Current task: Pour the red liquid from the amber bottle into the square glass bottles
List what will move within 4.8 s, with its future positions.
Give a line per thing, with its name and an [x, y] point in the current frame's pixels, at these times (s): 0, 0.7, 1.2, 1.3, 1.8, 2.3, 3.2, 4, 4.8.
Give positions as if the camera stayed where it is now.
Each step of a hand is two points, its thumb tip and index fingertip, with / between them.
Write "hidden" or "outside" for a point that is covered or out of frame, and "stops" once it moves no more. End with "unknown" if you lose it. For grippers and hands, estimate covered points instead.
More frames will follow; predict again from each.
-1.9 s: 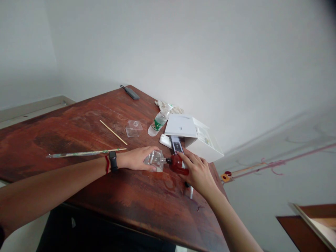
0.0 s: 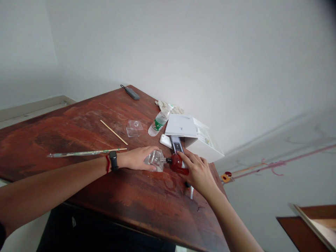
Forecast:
amber bottle: [180, 164] [180, 164] [180, 164] [180, 164] [179, 164] [176, 164] [180, 162] [177, 165] [190, 161]
square clear glass bottle: [155, 160] [155, 160] [155, 160] [155, 160] [155, 160] [154, 159] [154, 157] [158, 153] [162, 146]
left hand: [156, 171]/[161, 154] [156, 171]/[162, 154] [155, 171]/[161, 154] [155, 171]/[161, 154] [155, 171]/[161, 155] [153, 171]/[157, 153] [150, 169]/[153, 151] [151, 164]/[154, 146] [149, 151]/[150, 135]
right hand: [180, 169]/[177, 153] [180, 169]/[178, 153] [180, 169]/[178, 153] [180, 169]/[178, 153] [180, 173]/[178, 154] [174, 173]/[176, 153] [171, 167]/[183, 153] [169, 171]/[180, 154] [188, 159]/[188, 154]

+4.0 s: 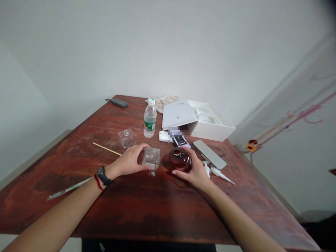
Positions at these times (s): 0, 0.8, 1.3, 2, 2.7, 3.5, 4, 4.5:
amber bottle: [180, 161] [192, 152] [176, 165] [176, 166] [180, 160] [184, 156] [180, 157] [179, 158]
square clear glass bottle: [151, 158] [155, 148] [155, 148] [161, 146] stops
square clear glass bottle: [127, 138] [127, 138] [127, 138] [126, 137] [138, 136] [162, 166] stops
left hand: [152, 170]/[150, 149] [148, 155]/[144, 139] [148, 157]/[144, 137] [129, 139]/[119, 125] [139, 142]/[128, 122] [163, 174]/[160, 154] [162, 175]/[162, 154] [162, 175]/[163, 158]
right hand: [172, 171]/[180, 148] [188, 152]/[189, 144] [171, 178]/[172, 153] [171, 181]/[172, 154] [172, 173]/[177, 148] [175, 164]/[184, 145] [172, 168]/[180, 146] [172, 169]/[179, 146]

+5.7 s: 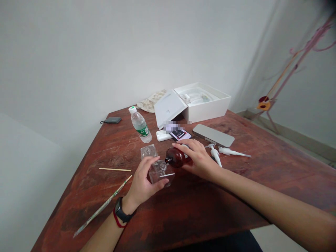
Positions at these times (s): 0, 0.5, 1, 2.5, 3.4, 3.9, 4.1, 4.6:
right hand: [182, 161]/[172, 147] [185, 160]/[172, 148] [185, 161]/[172, 148] [184, 160]/[176, 138] [183, 161]/[176, 140] [182, 161]/[177, 139] [183, 161]/[177, 142] [183, 162]/[175, 142]

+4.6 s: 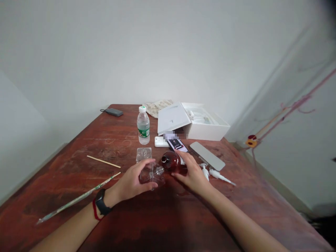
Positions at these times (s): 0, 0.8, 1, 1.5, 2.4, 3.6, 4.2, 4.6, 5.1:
left hand: [158, 186]/[155, 161] [154, 189]/[154, 164] stops
right hand: [175, 172]/[174, 151] [179, 174]/[174, 154] [181, 175]/[174, 155] [186, 174]/[173, 157] [193, 170]/[171, 157] [192, 167]/[170, 157] stops

